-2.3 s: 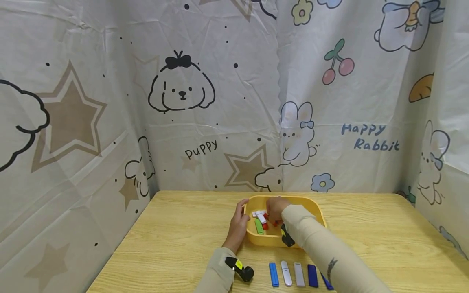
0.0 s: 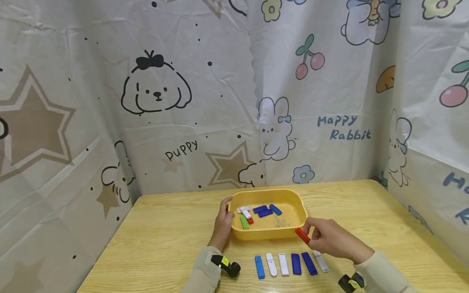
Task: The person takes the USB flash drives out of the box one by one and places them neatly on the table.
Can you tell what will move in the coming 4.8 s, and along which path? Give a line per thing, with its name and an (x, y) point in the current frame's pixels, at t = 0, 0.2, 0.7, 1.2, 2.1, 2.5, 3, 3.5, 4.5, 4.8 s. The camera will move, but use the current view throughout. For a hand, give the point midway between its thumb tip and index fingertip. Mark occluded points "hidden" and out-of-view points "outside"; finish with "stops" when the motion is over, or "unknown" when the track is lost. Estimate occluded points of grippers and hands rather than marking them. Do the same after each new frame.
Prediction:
red USB flash drive: (303, 236) (312, 243) (328, 254) (331, 257) (332, 257) (332, 257) (332, 256) (332, 256) (333, 260) (334, 262)
right hand: (299, 237) (309, 245) (325, 255) (327, 258) (325, 257) (324, 257) (323, 256) (323, 256) (322, 250) (319, 245)

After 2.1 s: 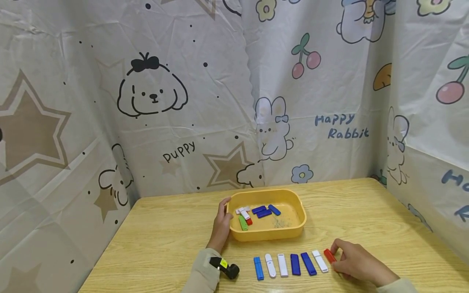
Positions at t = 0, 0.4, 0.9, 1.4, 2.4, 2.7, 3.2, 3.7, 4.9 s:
right hand: (324, 257) (323, 257) (322, 257) (322, 256) (321, 250) (318, 245) (295, 228) (261, 210) (239, 215)

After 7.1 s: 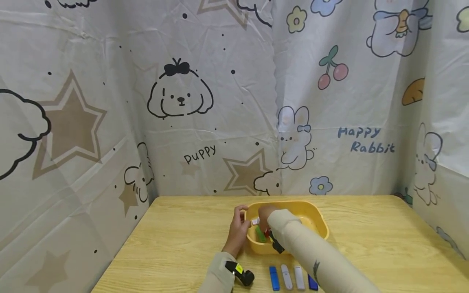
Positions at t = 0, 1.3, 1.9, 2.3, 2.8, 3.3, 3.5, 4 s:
white USB flash drive: hidden (280, 230) (283, 269) (283, 289) outside stops
right hand: (260, 226) (278, 238) (280, 277) outside outside outside stops

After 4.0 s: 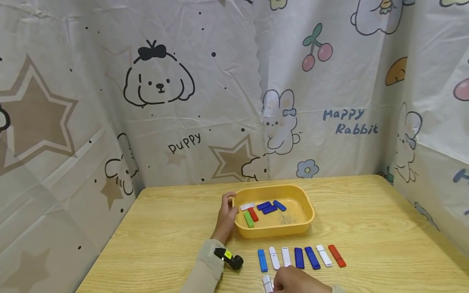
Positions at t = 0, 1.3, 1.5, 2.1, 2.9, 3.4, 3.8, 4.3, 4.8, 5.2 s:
right hand: (268, 292) (268, 290) (269, 282) (270, 223) (271, 196) (271, 203) (274, 207) stops

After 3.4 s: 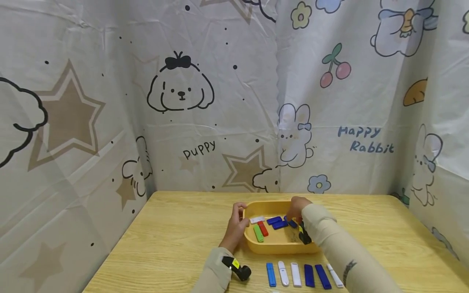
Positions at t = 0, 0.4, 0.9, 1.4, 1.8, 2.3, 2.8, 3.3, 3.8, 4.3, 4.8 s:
blue USB flash drive: (291, 222) (290, 221) (289, 222) (289, 221) (288, 221) (289, 216) (293, 221) (298, 243) (298, 272) (296, 289) outside
right hand: (283, 214) (286, 219) (288, 223) (287, 223) (287, 222) (286, 219) (292, 227) (295, 249) (295, 276) (292, 290) outside

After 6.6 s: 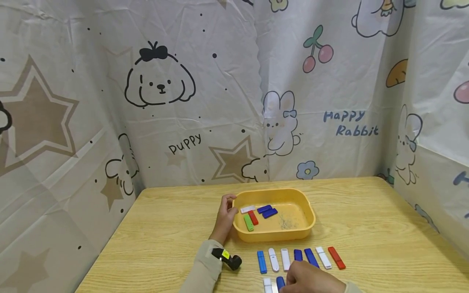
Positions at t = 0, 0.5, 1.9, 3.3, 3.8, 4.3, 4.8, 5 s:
dark blue USB flash drive: (270, 213) (270, 213) (270, 213) (270, 218) (271, 213) (277, 222) (285, 234) (288, 254)
right hand: (279, 287) (278, 278) (261, 204) (260, 213) (261, 209) (264, 211) (273, 235) (276, 254)

